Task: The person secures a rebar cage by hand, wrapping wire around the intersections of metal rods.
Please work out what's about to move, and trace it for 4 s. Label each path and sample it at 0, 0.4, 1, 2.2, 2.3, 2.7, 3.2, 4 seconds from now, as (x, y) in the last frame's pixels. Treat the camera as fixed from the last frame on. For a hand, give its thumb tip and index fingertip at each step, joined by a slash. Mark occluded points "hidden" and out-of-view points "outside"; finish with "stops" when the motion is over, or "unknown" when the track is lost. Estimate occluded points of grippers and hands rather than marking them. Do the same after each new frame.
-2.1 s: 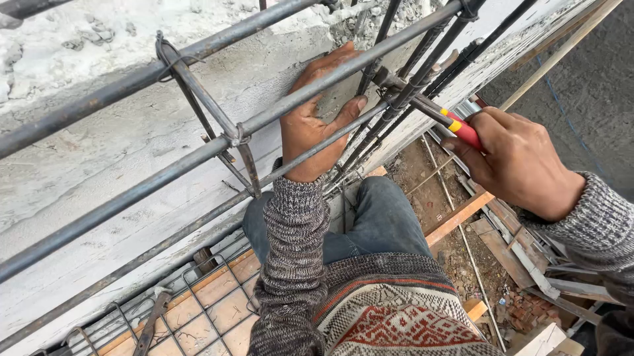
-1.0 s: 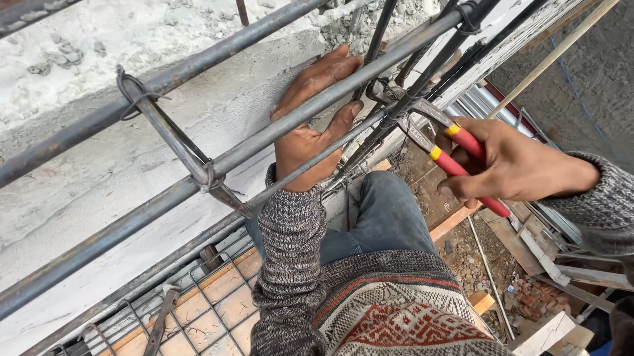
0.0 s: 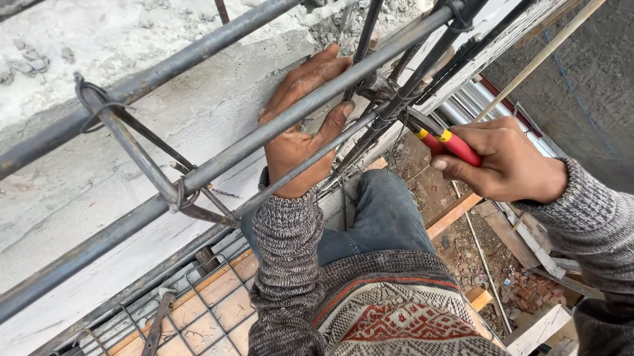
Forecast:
red-handled end-cutting pliers: (434, 133) (437, 139) (441, 126) (368, 290) (356, 297) (315, 283) (334, 321) (349, 308)
rectangular steel stirrup: hidden hidden hidden hidden hidden (274, 274) (260, 290) (293, 290)
left hand: (356, 106)/(343, 74) (355, 108)/(340, 74) (355, 107)/(336, 74) (329, 276)/(340, 265) (316, 292)/(324, 293) outside (272, 295)/(242, 289) (279, 318)/(261, 301)
right hand: (441, 168)/(442, 161) (455, 179)/(456, 157) (461, 177)/(479, 152) (408, 289)/(398, 290) (397, 294)/(383, 291) (355, 293)/(337, 275) (379, 309)/(356, 298) (327, 295)/(311, 261)

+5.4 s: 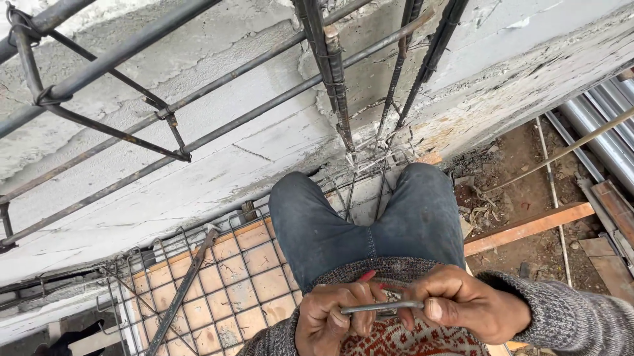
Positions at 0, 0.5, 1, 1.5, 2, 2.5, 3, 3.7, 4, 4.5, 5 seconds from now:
rectangular steel stirrup: (381, 307) (389, 331) (417, 298) (527, 87) (464, 76) (415, 72) (423, 85) (387, 110) (398, 107) (400, 101) (414, 114)
left hand: (335, 308)/(357, 328) (356, 327)/(364, 341) (366, 298)/(370, 312) (337, 190)/(311, 153) (336, 210)/(322, 185) (352, 210)/(344, 188) (322, 123)/(307, 88) (317, 98)/(315, 86) (345, 117)/(330, 71) (371, 114)/(326, 66) (364, 106)/(335, 84)
right hand: (430, 301)/(419, 328) (439, 320)/(468, 340) (480, 297)/(499, 313) (548, 129)/(510, 152) (498, 101)/(467, 123) (479, 63)/(468, 97) (475, 104)/(464, 122) (433, 121)/(422, 145) (447, 117)/(441, 140) (445, 114)/(428, 134) (432, 126)/(408, 155)

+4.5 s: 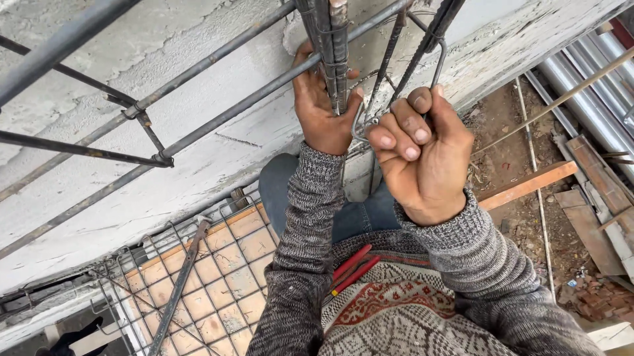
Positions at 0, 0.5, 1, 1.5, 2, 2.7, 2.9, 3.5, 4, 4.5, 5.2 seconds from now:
rectangular steel stirrup: (391, 79) (386, 91) (393, 95) (398, 76) (391, 80) (372, 72) (367, 73) (365, 78) (371, 72) (380, 89) (377, 92)
left hand: (362, 94)/(312, 45) (354, 86)/(323, 64) (313, 118)/(308, 76) (314, 72)/(314, 92) (311, 77)/(315, 87) (311, 121)/(307, 113) (312, 119)/(309, 113) (314, 125)/(310, 121) (313, 116)/(308, 112) (319, 113)/(316, 105) (359, 125)/(331, 101)
right hand: (440, 90)/(425, 113) (429, 103)/(405, 136) (435, 68)/(431, 57) (432, 63)/(430, 29) (419, 80)/(420, 69) (416, 52)/(404, 50) (412, 46)/(404, 59) (395, 52)/(400, 69) (404, 41)/(398, 41) (434, 77)/(429, 82) (417, 109)/(402, 110)

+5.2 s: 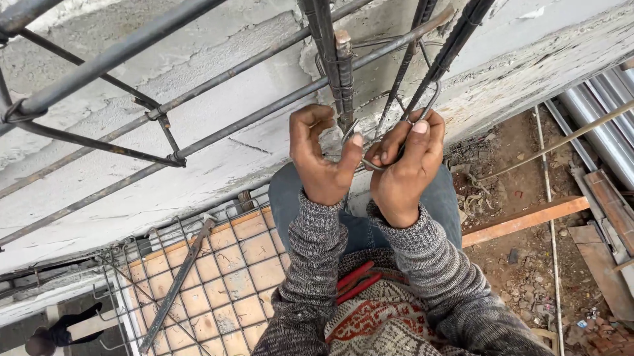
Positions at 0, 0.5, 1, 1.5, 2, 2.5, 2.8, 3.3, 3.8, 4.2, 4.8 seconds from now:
rectangular steel stirrup: (381, 104) (368, 99) (325, 130) (331, 89) (350, 106) (364, 118) (360, 106) (368, 105) (361, 108) (366, 122) (370, 118)
left hand: (359, 136)/(333, 109) (335, 144)/(329, 136) (299, 117)/(314, 150) (311, 116)/(307, 150) (317, 146)/(334, 144) (295, 113)/(297, 105) (305, 87)/(301, 83) (338, 167)/(330, 94) (343, 143)/(316, 110) (344, 146)/(318, 100) (340, 148)/(330, 107)
right hand: (422, 125)/(407, 125) (313, 128)/(324, 115) (288, 53)/(321, 57) (260, 45)/(310, 49) (359, 134)/(444, 99) (394, 127)/(380, 126) (397, 126)/(381, 128) (406, 121)/(393, 111) (420, 105)/(389, 74) (383, 109)/(372, 58) (386, 112)/(384, 80)

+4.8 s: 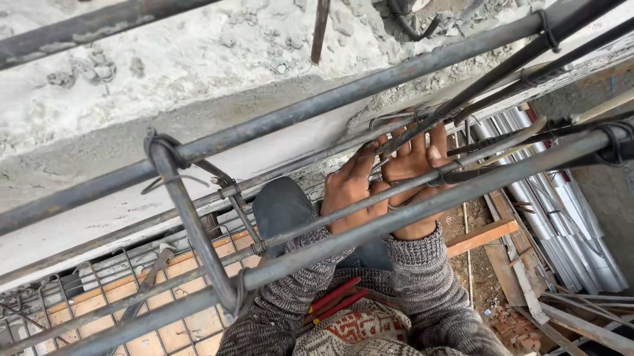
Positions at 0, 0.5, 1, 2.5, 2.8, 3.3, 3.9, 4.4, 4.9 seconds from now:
rectangular steel stirrup: (416, 158) (417, 154) (413, 156) (394, 155) (392, 160) (389, 150) (378, 166) (386, 169) (393, 157)
left hand: (383, 180)/(375, 141) (382, 186)/(356, 141) (374, 128)/(371, 107) (353, 134)/(353, 137) (352, 134)/(348, 146) (340, 141)/(353, 144) (335, 151)/(346, 145) (347, 172)/(354, 182) (358, 166)/(361, 173)
right hand: (435, 156)/(429, 127) (452, 171)/(433, 95) (418, 169)/(413, 139) (424, 170)/(428, 171) (420, 195)/(405, 187) (416, 184)/(403, 187) (412, 191)/(398, 192) (403, 202)/(388, 199) (405, 178)/(395, 161)

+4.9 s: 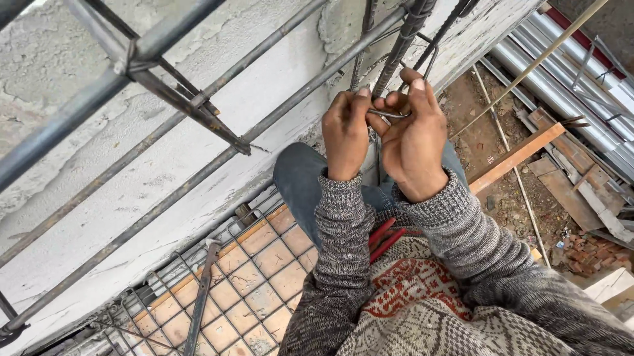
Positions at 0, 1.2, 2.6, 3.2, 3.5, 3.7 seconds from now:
rectangular steel stirrup: (396, 71) (391, 82) (386, 82) (388, 81) (390, 77) (394, 88)
left hand: (363, 96)/(369, 104) (354, 109)/(358, 107) (354, 105)/(371, 109) (350, 101)/(361, 103) (350, 107)/(360, 106) (356, 105)/(364, 107)
right hand: (417, 89)/(400, 78) (407, 38)/(410, 54) (435, 26)/(417, 23) (478, 17)/(409, 19) (486, 32)/(410, 31) (475, 38)/(418, 37)

